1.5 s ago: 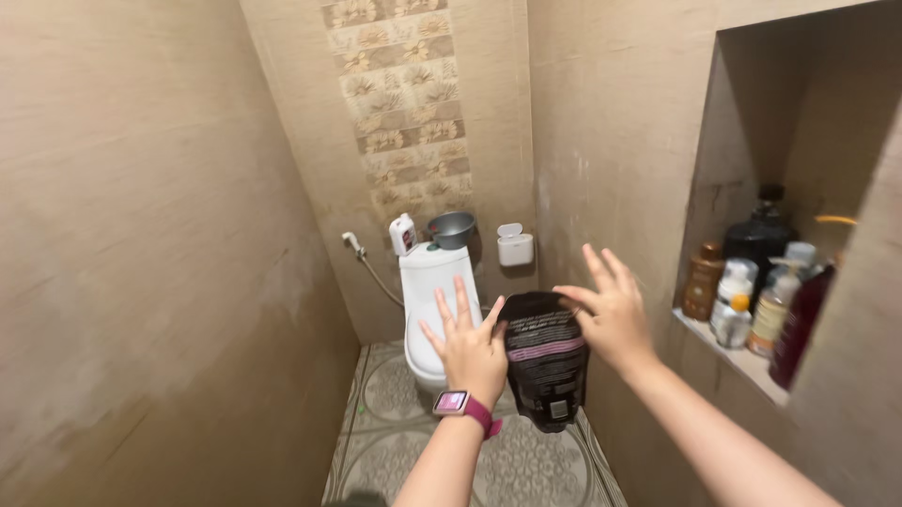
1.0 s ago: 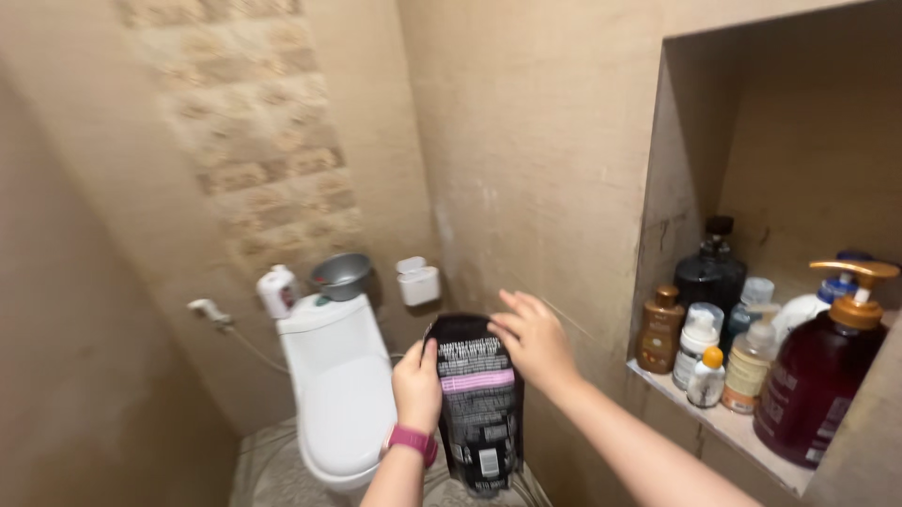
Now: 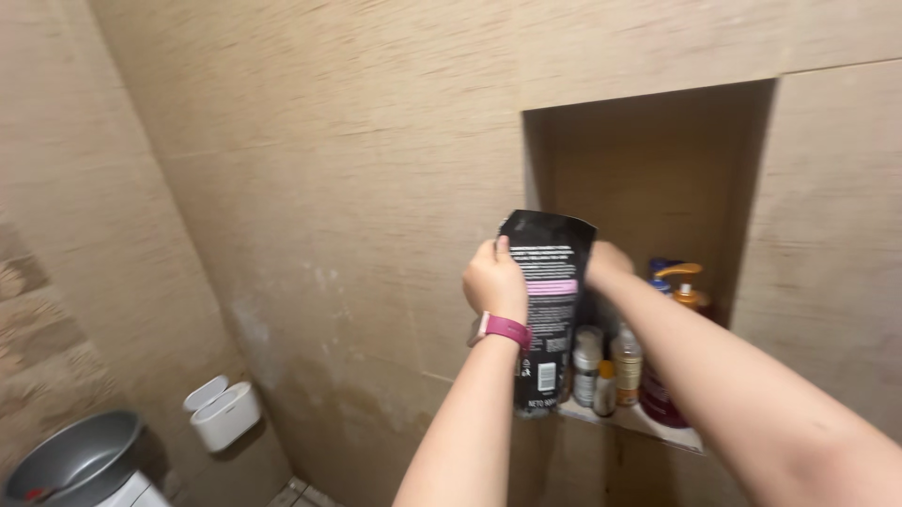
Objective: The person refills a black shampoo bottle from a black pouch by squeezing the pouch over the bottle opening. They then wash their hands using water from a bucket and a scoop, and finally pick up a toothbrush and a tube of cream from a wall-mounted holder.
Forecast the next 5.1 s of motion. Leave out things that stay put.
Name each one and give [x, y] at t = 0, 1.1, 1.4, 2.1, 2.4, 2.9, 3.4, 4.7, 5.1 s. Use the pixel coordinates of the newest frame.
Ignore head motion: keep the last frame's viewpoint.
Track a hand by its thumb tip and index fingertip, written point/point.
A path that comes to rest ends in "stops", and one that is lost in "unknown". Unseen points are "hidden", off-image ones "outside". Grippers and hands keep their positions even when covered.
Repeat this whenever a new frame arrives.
black refill pouch: [544, 310] [506, 307] [445, 325] [51, 496] outside outside outside outside outside
black shampoo bottle: hidden [568, 246] [529, 215] [218, 377] [174, 414] [27, 467] outside outside outside
black pump dispenser with tube: hidden [578, 164] [535, 108] [200, 272] [142, 325] outside outside outside outside
left hand: [502, 238]/[506, 251] [460, 241]/[465, 250] [395, 251]/[403, 254] [33, 406]/[43, 404] outside outside outside outside outside
right hand: [573, 257]/[582, 261] [563, 163]/[572, 160] [522, 112]/[528, 104] [176, 273]/[201, 261] [118, 332]/[141, 318] outside outside outside outside/[3, 503]

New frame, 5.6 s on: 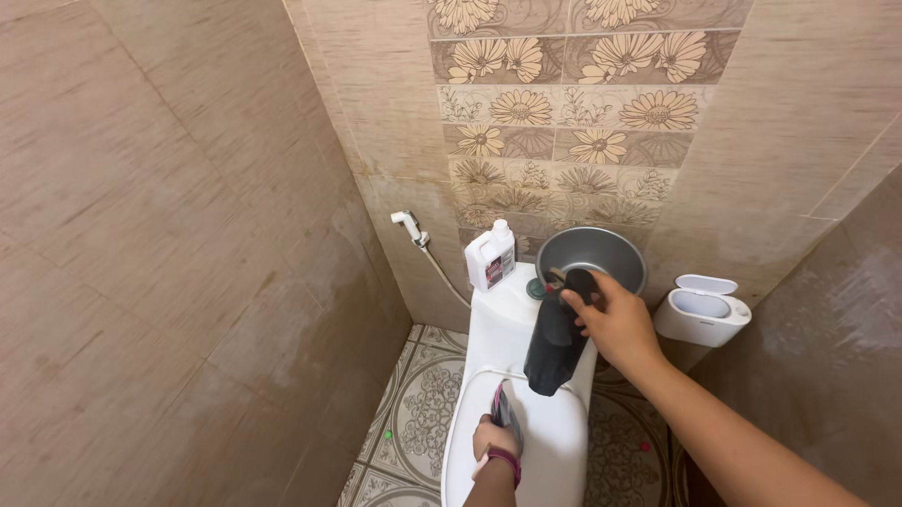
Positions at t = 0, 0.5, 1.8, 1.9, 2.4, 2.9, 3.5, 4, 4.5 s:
black shampoo bottle: [554, 344] [543, 339] [497, 418] [486, 444] [460, 377] [477, 363] [506, 290] [528, 261] [510, 291]
black pump dispenser with tube: [576, 289] [562, 277] [565, 310] [566, 297] [630, 226] [637, 227] [592, 214] [667, 134] [652, 151]
left hand: [507, 426]/[494, 420] [572, 371]/[526, 319] [499, 426]/[513, 358] [477, 439]/[510, 370] [469, 409]/[467, 319] [482, 404]/[470, 311] [512, 336]/[478, 256] [536, 317]/[495, 225] [515, 345]/[477, 257]
right hand: [566, 295]/[575, 280] [537, 291]/[566, 273] [598, 343]/[555, 331] [596, 338]/[557, 329] [682, 242]/[644, 218] [709, 237]/[656, 212] [630, 241]/[635, 189] [751, 116]/[763, 66] [784, 120]/[790, 63]

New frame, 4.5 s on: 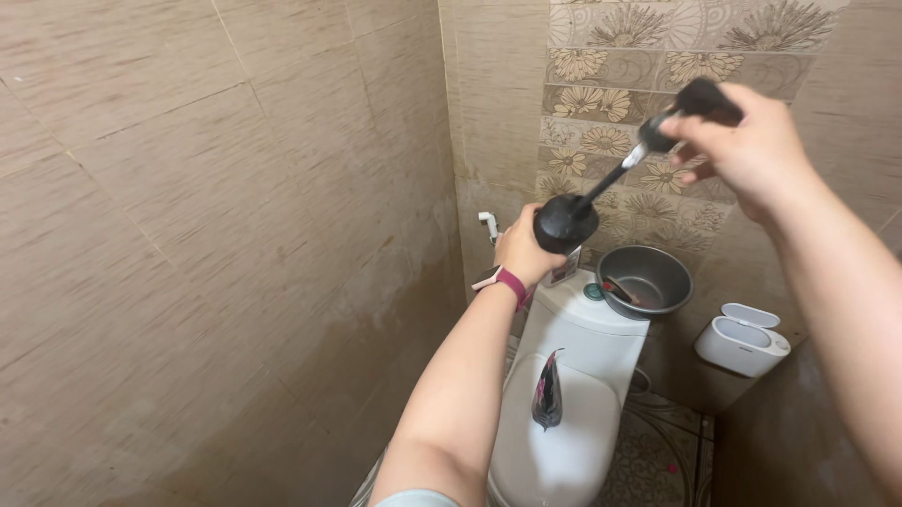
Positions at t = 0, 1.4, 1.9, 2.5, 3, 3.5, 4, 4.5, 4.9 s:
black refill pouch: [547, 393] [547, 393] [547, 393] [547, 393] [547, 393] [547, 393] [547, 393] [567, 402] [612, 370]
black shampoo bottle: [562, 228] [539, 356] [522, 387] [513, 430] [537, 464] [541, 448] [534, 444] stops
black pump dispenser with tube: [643, 146] [667, 311] [655, 363] [634, 421] [606, 435] [587, 367] stops
left hand: [562, 260]/[545, 208] [545, 385]/[521, 343] [539, 413]/[502, 380] [534, 448]/[495, 425] [556, 481]/[518, 459] [557, 475]/[515, 446] [514, 455]/[508, 429] [520, 407]/[520, 392] [542, 379]/[546, 367]
right hand: [677, 121]/[684, 104] [694, 301]/[694, 306] [690, 364]/[681, 370] [657, 436]/[644, 436] [627, 444]/[622, 448] [613, 439]/[627, 440] [573, 359]/[548, 334] [591, 372]/[586, 370] [630, 351]/[630, 348]

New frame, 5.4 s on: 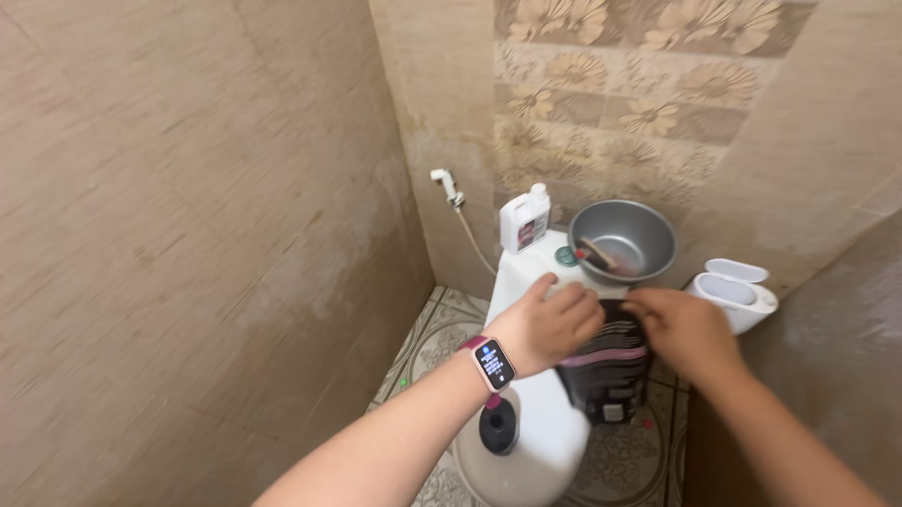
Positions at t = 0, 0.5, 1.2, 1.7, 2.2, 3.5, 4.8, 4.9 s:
black refill pouch: [607, 362] [577, 309] [612, 337] [599, 408] [586, 405] [584, 397] stops
left hand: [576, 332]/[594, 310] [594, 262]/[605, 259] [545, 286]/[546, 276] [536, 440]/[526, 427] [558, 420]/[542, 411] [538, 402]/[553, 401] [538, 398]/[558, 401] [540, 401]/[561, 407]
right hand: [634, 310]/[628, 295] [617, 295]/[619, 266] [644, 368]/[643, 366] [641, 430]/[638, 425] [623, 426]/[629, 427] [621, 421]/[610, 412] [607, 409]/[600, 409] [604, 408]/[598, 408]

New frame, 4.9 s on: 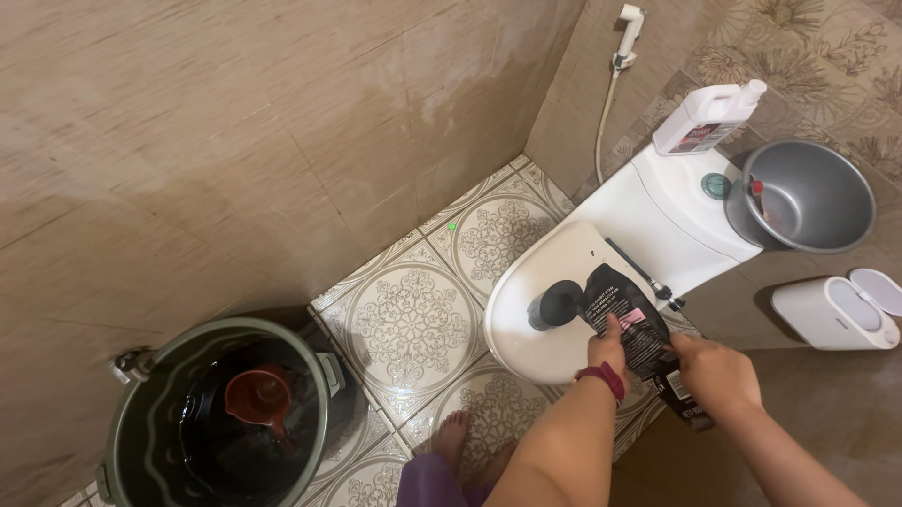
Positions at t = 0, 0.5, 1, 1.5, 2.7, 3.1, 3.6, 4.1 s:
black refill pouch: [637, 331] [637, 327] [637, 331] [634, 332] [633, 332] [636, 337] [642, 349] [639, 352]
left hand: [608, 316]/[618, 332] [608, 307]/[612, 320] [606, 315]/[614, 321] [594, 311]/[620, 312] [600, 316]/[605, 315] [598, 316]/[600, 315] [606, 319]/[605, 312] [604, 323]/[609, 320]
right hand: [685, 352]/[675, 349] [679, 342]/[668, 331] [691, 348]/[676, 337] [681, 348]/[669, 345] [656, 342]/[668, 344] [647, 342]/[648, 327] [611, 319]/[623, 310] [609, 322]/[619, 305]

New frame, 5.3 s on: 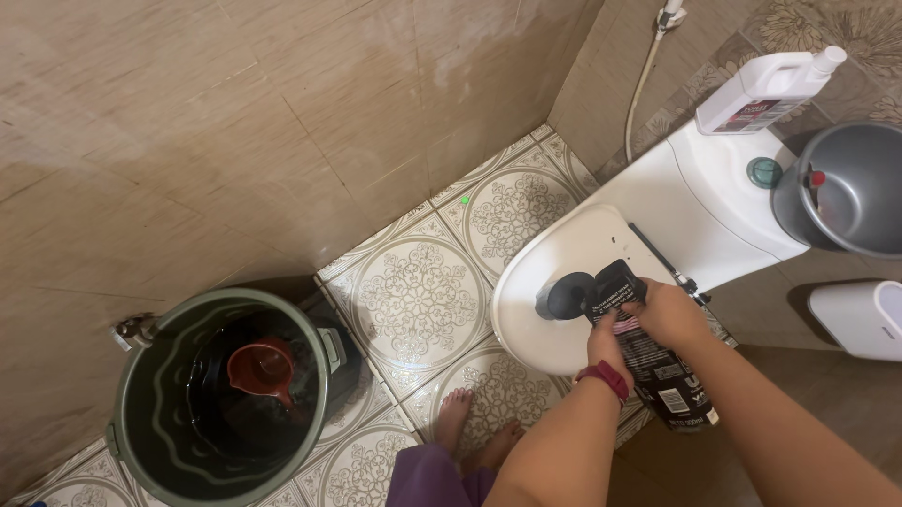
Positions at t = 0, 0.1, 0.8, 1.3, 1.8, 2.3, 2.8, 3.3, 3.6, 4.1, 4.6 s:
left hand: [608, 308]/[619, 305] [600, 304]/[621, 307] [606, 307]/[622, 306] [602, 302]/[619, 303] [623, 307]/[618, 310] [620, 307]/[628, 312] [621, 307]/[638, 330] [622, 305]/[639, 322] [618, 304]/[637, 315] [657, 349]/[646, 335] [667, 348]/[670, 344]
right hand: [625, 305]/[632, 293] [626, 305]/[633, 294] [625, 306]/[625, 286] [622, 301]/[623, 288] [627, 298]/[632, 294] [625, 300]/[626, 291] [626, 298]/[625, 283] [627, 299]/[626, 284] [625, 299]/[627, 283] [632, 292]/[638, 290] [640, 288]/[646, 286]

